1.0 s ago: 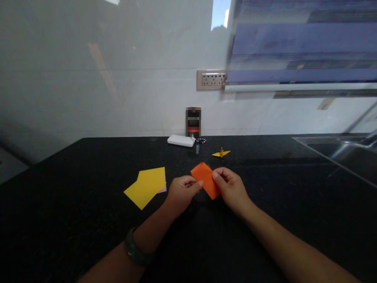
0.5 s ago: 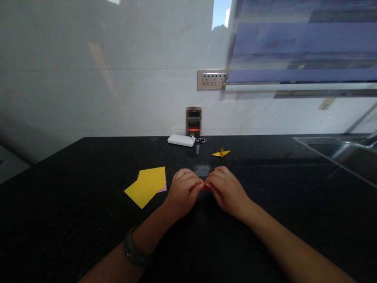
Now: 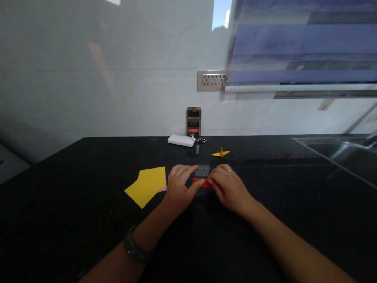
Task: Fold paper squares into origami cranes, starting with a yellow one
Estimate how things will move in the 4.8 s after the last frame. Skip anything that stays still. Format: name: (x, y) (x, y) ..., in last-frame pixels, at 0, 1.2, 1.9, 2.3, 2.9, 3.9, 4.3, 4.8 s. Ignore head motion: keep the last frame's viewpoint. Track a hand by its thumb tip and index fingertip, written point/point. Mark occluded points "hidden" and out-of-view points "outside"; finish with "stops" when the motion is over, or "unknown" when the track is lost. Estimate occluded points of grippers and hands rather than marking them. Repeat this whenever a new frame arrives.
orange origami paper: (203, 183) (199, 177) (194, 180) (199, 181) stops
left hand: (198, 178)/(198, 171) (194, 172)/(196, 170) (199, 178)/(201, 179) (195, 172)/(203, 171) (202, 178)/(207, 182) (199, 181)/(201, 183) (199, 179)/(200, 181) (198, 178)/(199, 178)
right hand: (211, 180)/(209, 184) (208, 175)/(212, 182) (205, 187)/(200, 189) (207, 179)/(208, 187) (205, 180)/(208, 187) (206, 183)/(207, 181) (206, 182)/(208, 186) (204, 189)/(202, 189)

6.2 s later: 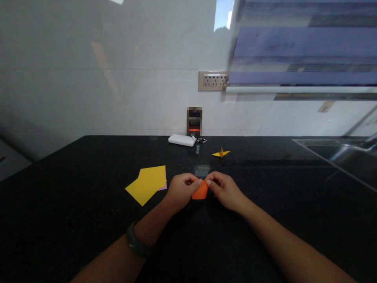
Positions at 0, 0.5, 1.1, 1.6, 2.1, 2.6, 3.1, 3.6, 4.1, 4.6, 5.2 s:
orange origami paper: (200, 189) (201, 190) (203, 188) (203, 190) (199, 187) (196, 182) (206, 180) (207, 183) (202, 187) (202, 186) (198, 191)
left hand: (202, 181)/(200, 185) (202, 181)/(201, 185) (202, 180)/(201, 184) (202, 181)/(201, 186) (199, 179)/(200, 183) (195, 174)/(196, 177) (202, 177)/(203, 183) (201, 177)/(204, 182) (198, 178)/(202, 176) (202, 181)/(203, 184) (200, 181)/(202, 185)
right hand: (206, 182)/(205, 185) (204, 181)/(206, 186) (207, 177)/(208, 182) (206, 179)/(207, 183) (204, 182)/(206, 188) (206, 180)/(206, 185) (212, 172)/(212, 181) (208, 174)/(209, 184) (208, 177)/(205, 181) (209, 178)/(205, 180) (211, 183)/(200, 179)

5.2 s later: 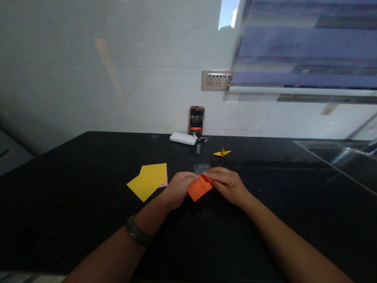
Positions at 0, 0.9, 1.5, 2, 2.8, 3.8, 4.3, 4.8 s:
right hand: (212, 180)/(202, 176) (210, 189)/(197, 181) (202, 185)/(208, 190) (204, 188)/(210, 191) (204, 181)/(207, 189) (203, 185)/(207, 191) (205, 185)/(209, 190) (205, 186)/(204, 192)

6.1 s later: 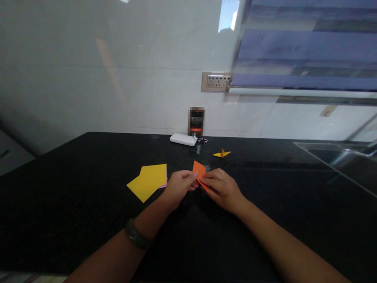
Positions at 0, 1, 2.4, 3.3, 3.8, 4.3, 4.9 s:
orange origami paper: (200, 175) (199, 188) (194, 189) (201, 191) (195, 177) (207, 186) (206, 184)
left hand: (200, 174)/(200, 180) (200, 179)/(202, 182) (200, 177)/(196, 181) (205, 182)/(204, 185) (194, 170)/(194, 172) (205, 179)/(202, 182) (201, 177)/(199, 182)
right hand: (205, 188)/(199, 183) (208, 182)/(200, 180) (205, 190)/(196, 184) (207, 183)/(207, 190) (215, 176)/(213, 179) (202, 183)/(206, 186) (202, 182)/(207, 186)

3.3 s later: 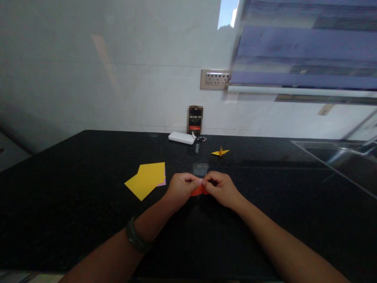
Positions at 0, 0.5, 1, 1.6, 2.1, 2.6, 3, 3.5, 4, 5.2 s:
orange origami paper: (199, 189) (193, 176) (205, 184) (204, 183) (205, 174) (202, 176) (202, 177) (202, 178) (208, 182) (207, 187)
left hand: (203, 181)/(203, 184) (192, 169)/(192, 171) (203, 177)/(200, 181) (199, 176)/(197, 181) (199, 175)/(196, 181) (196, 172)/(197, 179) (196, 172)/(197, 180) (197, 172)/(197, 180) (201, 175)/(197, 184) (204, 179)/(202, 190)
right hand: (205, 182)/(205, 188) (214, 175)/(211, 178) (200, 182)/(204, 185) (200, 181)/(205, 184) (207, 174)/(208, 177) (205, 175)/(202, 178) (206, 175)/(203, 179) (205, 176)/(203, 179) (203, 183)/(203, 180) (204, 185)/(203, 178)

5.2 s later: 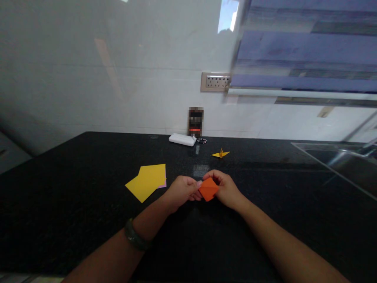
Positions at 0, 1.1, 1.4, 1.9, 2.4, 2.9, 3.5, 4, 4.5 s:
orange origami paper: (208, 189) (207, 178) (206, 177) (204, 181) (204, 183) (206, 177) (205, 173) (209, 180) (205, 180)
right hand: (205, 187)/(204, 180) (203, 181)/(205, 176) (204, 177)/(202, 178) (201, 180)/(199, 180) (202, 184)/(201, 186) (205, 177)/(204, 178) (211, 171)/(211, 171) (214, 167)/(211, 179) (208, 173)/(209, 180)

